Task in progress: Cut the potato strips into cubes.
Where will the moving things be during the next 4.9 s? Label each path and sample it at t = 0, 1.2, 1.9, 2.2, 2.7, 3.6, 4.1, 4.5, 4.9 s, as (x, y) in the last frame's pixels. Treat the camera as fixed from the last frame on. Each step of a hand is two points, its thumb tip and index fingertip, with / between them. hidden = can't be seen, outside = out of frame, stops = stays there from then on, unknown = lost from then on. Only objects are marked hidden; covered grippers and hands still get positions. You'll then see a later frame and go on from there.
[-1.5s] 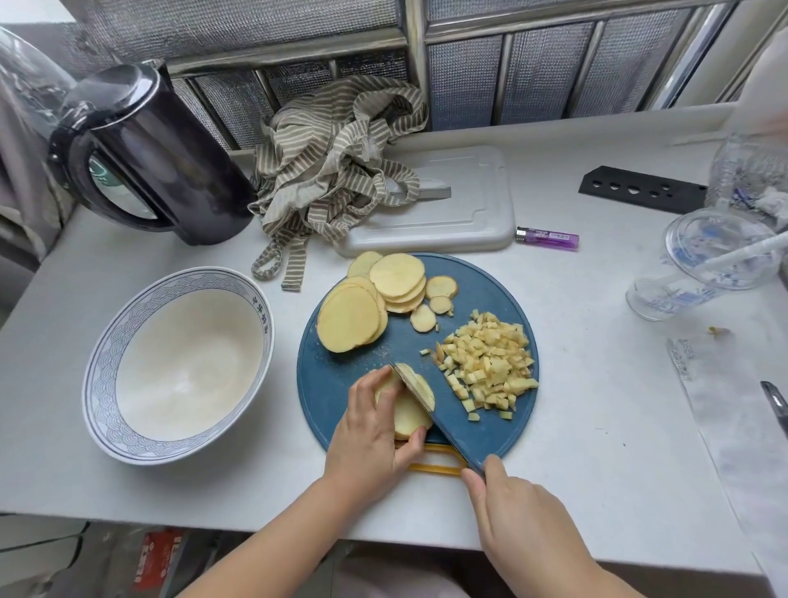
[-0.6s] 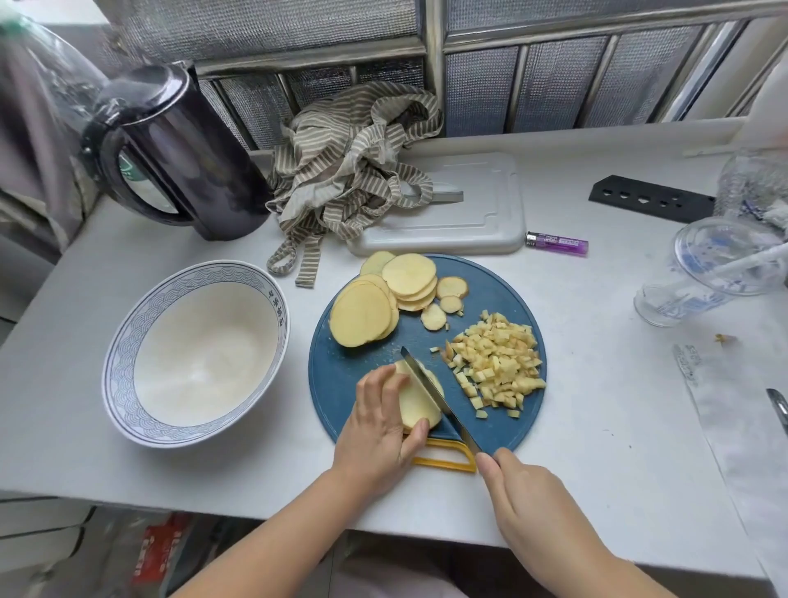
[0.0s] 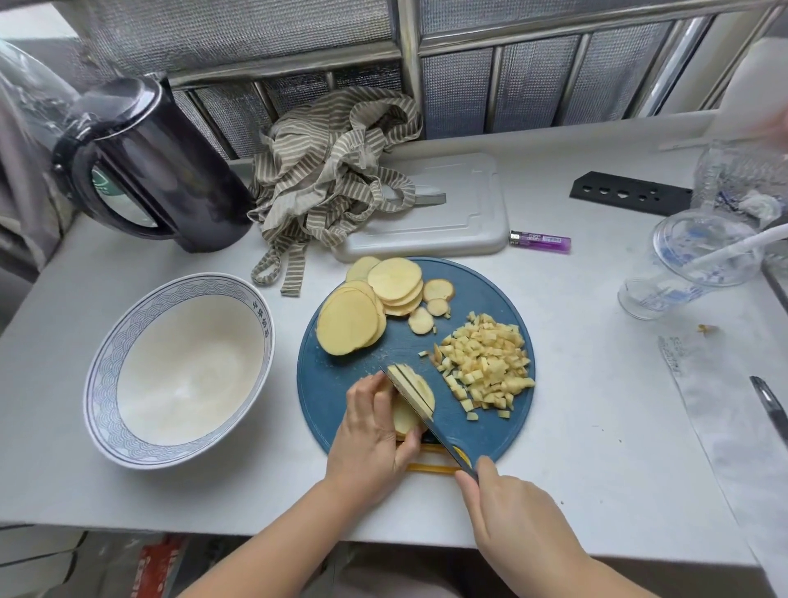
kitchen knife: (438, 434) (433, 427) (433, 430) (423, 423) (429, 413) (428, 417) (423, 416) stops
left hand: (416, 423)/(393, 380) (412, 420)/(388, 380) (413, 424)/(391, 383) (413, 424)/(392, 379) (405, 416)/(384, 380) stops
right hand: (453, 470)/(473, 481) (471, 476)/(474, 489) (449, 457)/(467, 476) (439, 446)/(456, 465) (460, 432)/(467, 475) (462, 440)/(471, 485) (449, 440)/(467, 478) (439, 438)/(451, 470) (450, 430)/(456, 476)

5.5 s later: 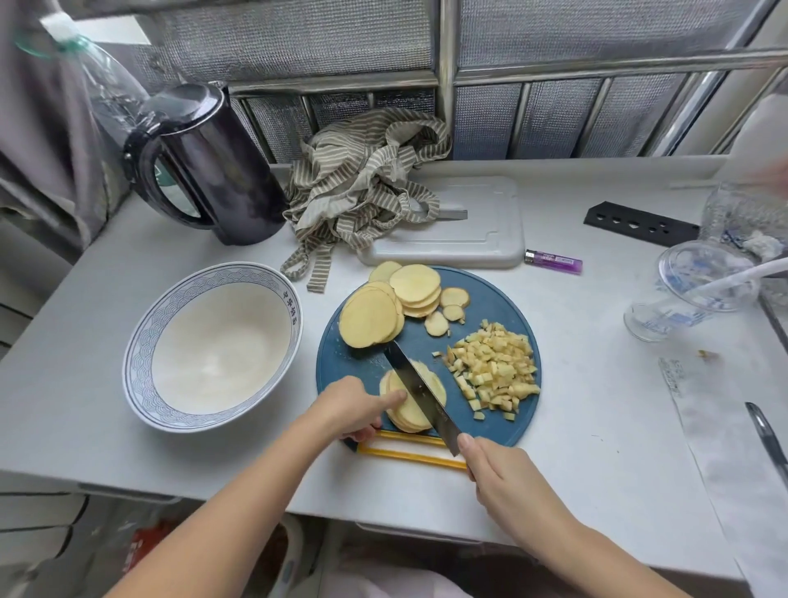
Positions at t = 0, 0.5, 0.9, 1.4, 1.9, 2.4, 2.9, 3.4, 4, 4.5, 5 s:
kitchen knife: (432, 409) (429, 411) (424, 409) (422, 406) (417, 403) (425, 406) (423, 405) (420, 410) (413, 407) stops
left hand: (403, 386)/(373, 421) (410, 398)/(393, 423) (408, 398)/(391, 420) stops
right hand: (460, 431)/(469, 476) (458, 432)/(463, 476) (446, 433)/(457, 472) (444, 432)/(456, 471) (439, 430)/(441, 458) (455, 422)/(460, 461) (456, 428)/(465, 469) (449, 431)/(449, 466) (434, 427)/(437, 451) (427, 431)/(444, 444) (438, 426)/(440, 451)

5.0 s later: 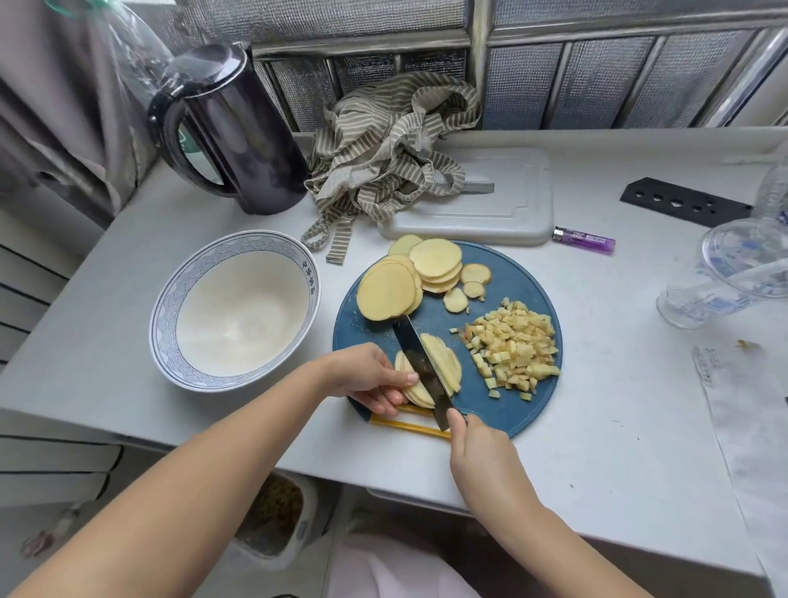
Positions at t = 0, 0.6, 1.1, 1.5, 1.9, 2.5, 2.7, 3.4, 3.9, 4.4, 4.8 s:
right hand: (452, 402)/(452, 427) (425, 407)/(446, 413) (464, 402)/(470, 444) (470, 398)/(484, 446) (466, 407)/(474, 449) (444, 402)/(452, 434) (437, 396)/(446, 426) (471, 400)/(482, 448) (464, 400)/(478, 451) (466, 396)/(478, 444) (466, 405)/(478, 452)

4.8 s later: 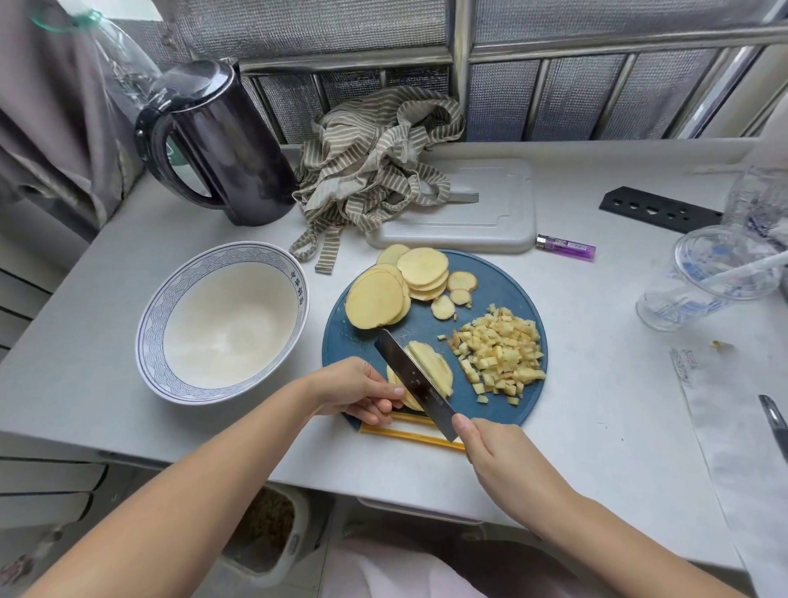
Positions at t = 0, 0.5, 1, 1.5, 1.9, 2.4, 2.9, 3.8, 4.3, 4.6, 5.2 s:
kitchen knife: (426, 395) (420, 395) (418, 394) (410, 389) (415, 388) (422, 389) (421, 383) (409, 395) (414, 387) (410, 387) (401, 395)
right hand: (454, 411)/(467, 457) (444, 414)/(451, 449) (441, 408)/(454, 449) (432, 407)/(446, 446) (441, 403)/(443, 441) (450, 406)/(459, 448) (446, 398)/(465, 442) (428, 416)/(445, 443) (437, 401)/(454, 441) (433, 400)/(451, 441) (419, 414)/(437, 430)

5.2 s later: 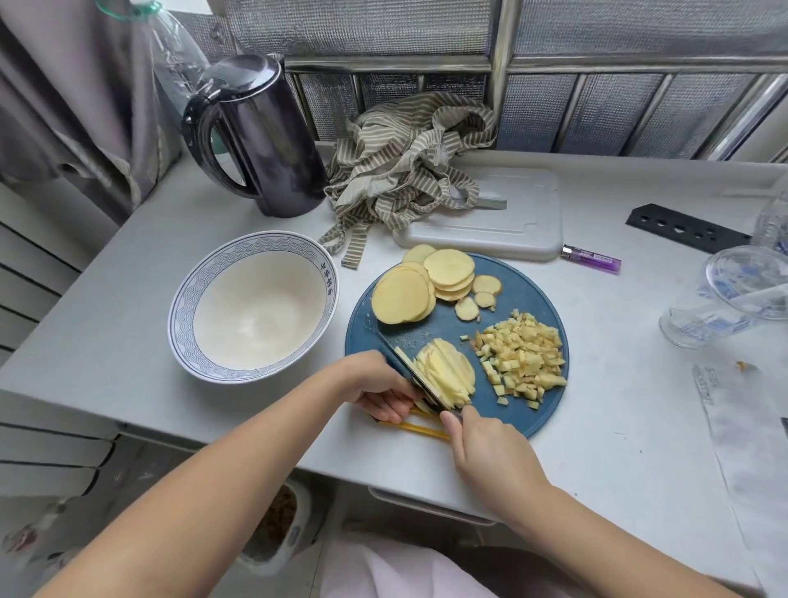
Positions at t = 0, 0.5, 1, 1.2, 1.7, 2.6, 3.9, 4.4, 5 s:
kitchen knife: (424, 390) (421, 396) (427, 376) (441, 382) (448, 364) (492, 408) (492, 405) (472, 416) (471, 399)
left hand: (420, 398)/(408, 403) (416, 399)/(409, 398) (422, 396)/(410, 404) (424, 397)/(409, 404) (371, 332)/(371, 352) (447, 329)/(447, 346) (443, 400)/(451, 353) (440, 404)/(439, 343) (459, 396)/(455, 351)
right hand: (442, 409)/(457, 427) (434, 415)/(452, 420) (446, 387)/(459, 420) (466, 398)/(476, 437) (468, 376)/(486, 408) (542, 444)/(550, 456) (508, 456)/(511, 507) (480, 458)/(477, 497) (476, 430)/(471, 462)

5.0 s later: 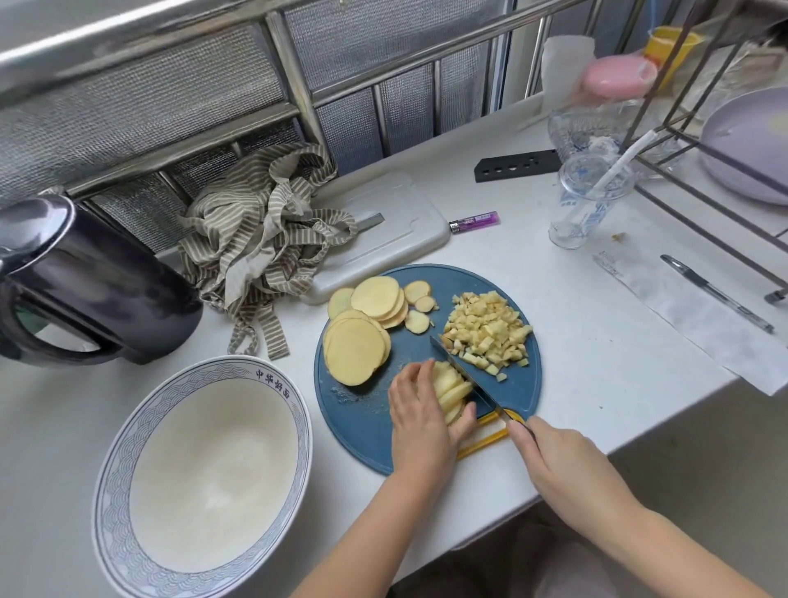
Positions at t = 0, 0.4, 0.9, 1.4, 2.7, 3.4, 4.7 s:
kitchen knife: (484, 395) (477, 402) (484, 407) (487, 406) (472, 404) (484, 373) (474, 381)
left hand: (469, 400)/(433, 364) (459, 399)/(438, 379) (457, 394)/(434, 379) (456, 392)/(432, 371) (454, 398)/(432, 376) (458, 417)/(431, 369) (458, 417)/(410, 362)
right hand: (508, 418)/(522, 448) (493, 426)/(505, 446) (528, 451)/(529, 470) (528, 447)/(527, 461) (490, 423)/(505, 435) (516, 394)/(527, 432) (501, 405)/(520, 439)

